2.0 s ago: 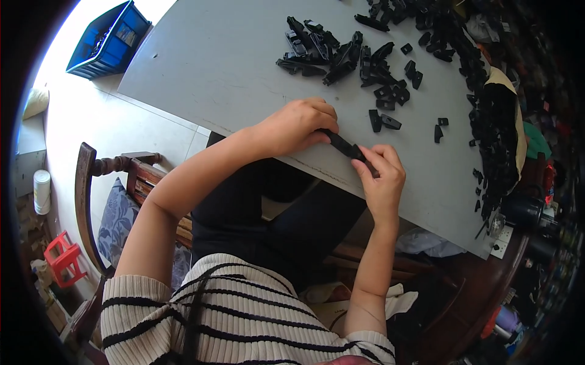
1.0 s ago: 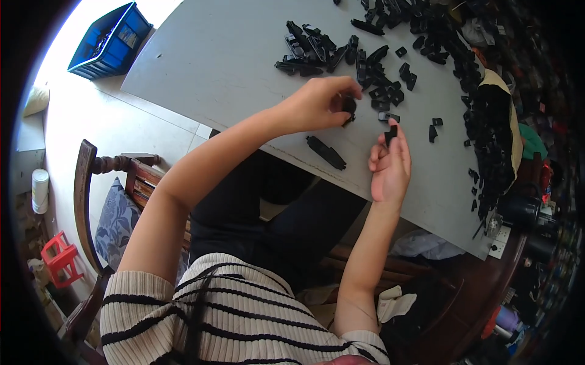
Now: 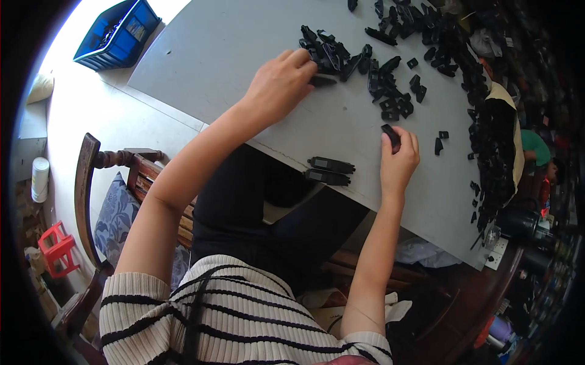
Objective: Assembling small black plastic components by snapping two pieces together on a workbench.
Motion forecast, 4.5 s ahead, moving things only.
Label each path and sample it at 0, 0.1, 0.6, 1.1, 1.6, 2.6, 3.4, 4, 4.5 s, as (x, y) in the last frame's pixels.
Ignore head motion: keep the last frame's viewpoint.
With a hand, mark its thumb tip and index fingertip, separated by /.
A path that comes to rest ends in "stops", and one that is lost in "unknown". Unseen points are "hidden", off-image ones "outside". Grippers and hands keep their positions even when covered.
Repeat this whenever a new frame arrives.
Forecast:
long black plastic body: hidden hidden (341, 132) (329, 158) stops
long black plastic body: hidden hidden hidden hidden (343, 118) (281, 141) stops
long black plastic body: hidden hidden hidden hidden hidden (328, 83) (339, 114) stops
small black plastic cap: (390, 135) (377, 138) (362, 146) hidden hidden hidden hidden hidden hidden
small black plastic cap: hidden hidden hidden (388, 116) (376, 138) hidden hidden hidden hidden
small black plastic cap: hidden hidden hidden hidden hidden (381, 108) (363, 127) (357, 127) (356, 120)
left hand: (307, 80)/(312, 71) (311, 91)/(314, 80) (330, 133)/(336, 120) (299, 62)/(314, 51) (338, 123)/(345, 113) (319, 89)/(335, 84) (331, 118)/(336, 107) (327, 120)/(335, 109) (327, 112)/(334, 100)
right hand: (386, 133)/(396, 128) (371, 140)/(382, 138) (351, 151)/(360, 139) (388, 120)/(389, 105) (371, 140)/(380, 131) (379, 112)/(379, 100) (351, 125)/(358, 108) (347, 131)/(352, 112) (345, 121)/(348, 104)

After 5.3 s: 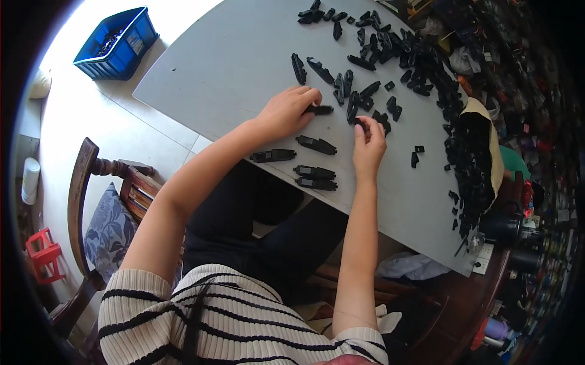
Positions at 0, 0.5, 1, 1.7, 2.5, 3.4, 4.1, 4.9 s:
long black plastic body: (318, 109) (323, 119) (317, 118) (325, 141) stops
long black plastic body: (320, 70) (320, 70) (320, 70) (320, 70) (334, 128) (329, 133) stops
small black plastic cap: (359, 123) (344, 134) (338, 132) hidden hidden hidden hidden hidden
small black plastic cap: hidden hidden hidden (363, 130) (350, 132) hidden hidden hidden
small black plastic cap: hidden hidden hidden hidden hidden (378, 132) (358, 130) (347, 134)
left hand: (312, 114)/(315, 102) (315, 129)/(320, 119) (316, 132)/(320, 121) (326, 114)/(332, 103) (326, 134)/(336, 125) (333, 125)/(340, 109) (330, 123)/(334, 115) (330, 134)/(337, 122)
right hand: (358, 125)/(358, 119) (334, 137)/(337, 124) (337, 133)/(338, 124) (354, 135)/(357, 123) (350, 138)/(356, 131) (374, 130)/(380, 126) (354, 135)/(361, 125) (345, 135)/(348, 125)

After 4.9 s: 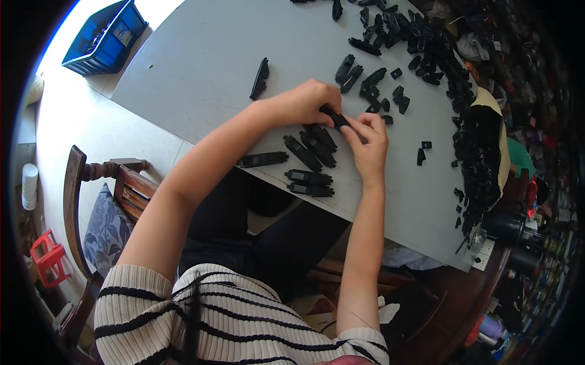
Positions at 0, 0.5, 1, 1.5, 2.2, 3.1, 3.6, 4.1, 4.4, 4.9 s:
long black plastic body: (321, 136) (321, 136) (321, 136) (321, 136) (321, 136) (321, 136) (321, 136) (321, 136) (321, 136) (321, 164)
long black plastic body: (335, 117) (339, 138) (339, 138) (339, 138) (339, 138) (339, 138) (339, 138) (339, 138) (339, 138) (329, 188)
long black plastic body: (345, 68) (335, 68) (342, 115) (339, 116) (347, 176) (347, 176) (347, 176) (347, 176) (347, 176) (340, 184)
long black plastic body: (351, 78) (351, 78) (351, 78) (351, 78) (342, 95) (351, 125) (347, 129) (347, 129) (347, 129) (331, 146)
long black plastic body: (374, 78) (374, 78) (374, 78) (374, 78) (374, 78) (374, 78) (363, 90) (352, 111) (354, 112) (337, 130)
small black plastic cap: hidden (391, 125) (365, 129) hidden hidden hidden hidden hidden hidden hidden
small black plastic cap: hidden hidden hidden hidden hidden hidden (401, 123) (373, 123) (371, 123) hidden
left hand: (330, 126)/(338, 112) (330, 100)/(343, 92) (331, 117)/(339, 108) (335, 121)/(341, 114) (339, 98)/(353, 85) (346, 117)/(356, 110) (349, 96)/(354, 86) (340, 110)/(348, 102) (344, 112)/(349, 102) (339, 135)/(348, 124)
right hand: (347, 127)/(350, 116) (390, 126)/(391, 115) (355, 130)/(365, 119) (345, 127)/(351, 116) (391, 123)/(392, 108) (365, 118)/(375, 102) (403, 126)/(405, 112) (364, 125)/(372, 113) (360, 126)/(368, 112) (341, 133)/(353, 115)

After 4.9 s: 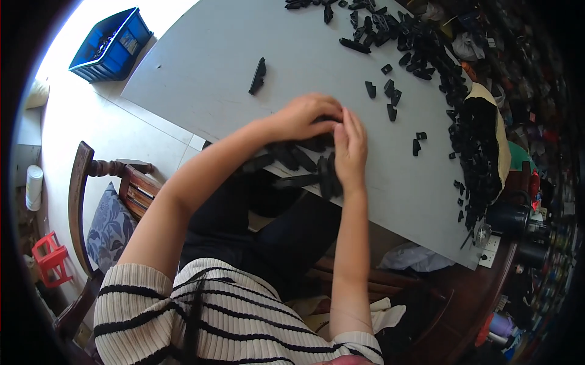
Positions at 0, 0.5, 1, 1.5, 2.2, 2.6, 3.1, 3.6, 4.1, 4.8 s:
long black plastic body: (258, 76) (257, 75) (337, 90) (336, 100) (313, 152) stops
long black plastic body: hidden hidden hidden hidden hidden hidden (342, 99) (343, 101) (339, 105) (345, 111)
long black plastic body: hidden hidden hidden hidden hidden (360, 69) (346, 68) (346, 68) (346, 68) (348, 78)
small black plastic cap: (391, 112) (391, 111) (386, 113) (353, 114) hidden hidden hidden hidden hidden hidden
small black plastic cap: (370, 89) (370, 89) (370, 89) (370, 89) (356, 93) (383, 100) (381, 103) (361, 105) (353, 113) hidden
left hand: (333, 127)/(340, 117) (258, 81)/(256, 72) (331, 92)/(334, 78) (329, 105)/(335, 94) (378, 45)/(382, 30) (346, 70)/(365, 65) (331, 104)/(342, 95) (332, 111)/(338, 97) (334, 111)/(339, 102) (344, 86)/(348, 71)
right hand: (334, 125)/(345, 109) (391, 111)/(399, 103) (380, 109)/(378, 99) (342, 116)/(348, 101) (358, 101)/(358, 91) (385, 99)/(381, 91) (377, 104)/(375, 94) (363, 107)/(370, 103) (347, 122)/(354, 109) (387, 103)/(400, 95)

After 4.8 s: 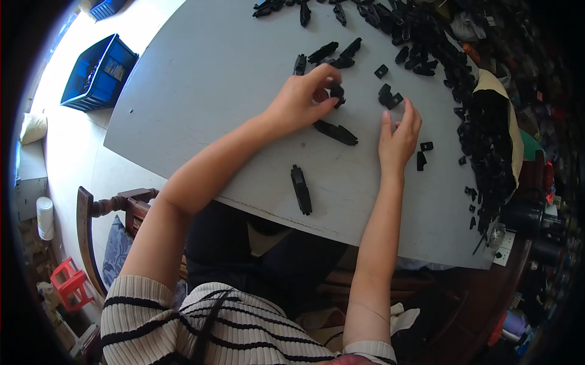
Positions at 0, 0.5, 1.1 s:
long black plastic body: (336, 93) (337, 112) (331, 122)
small black plastic cap: (395, 101) (377, 113) (347, 130)
left hand: (333, 103)/(336, 84) (327, 114)/(331, 103) (324, 125)/(330, 115)
right hand: (385, 113)/(400, 102) (379, 123)/(379, 104) (338, 137)/(344, 122)

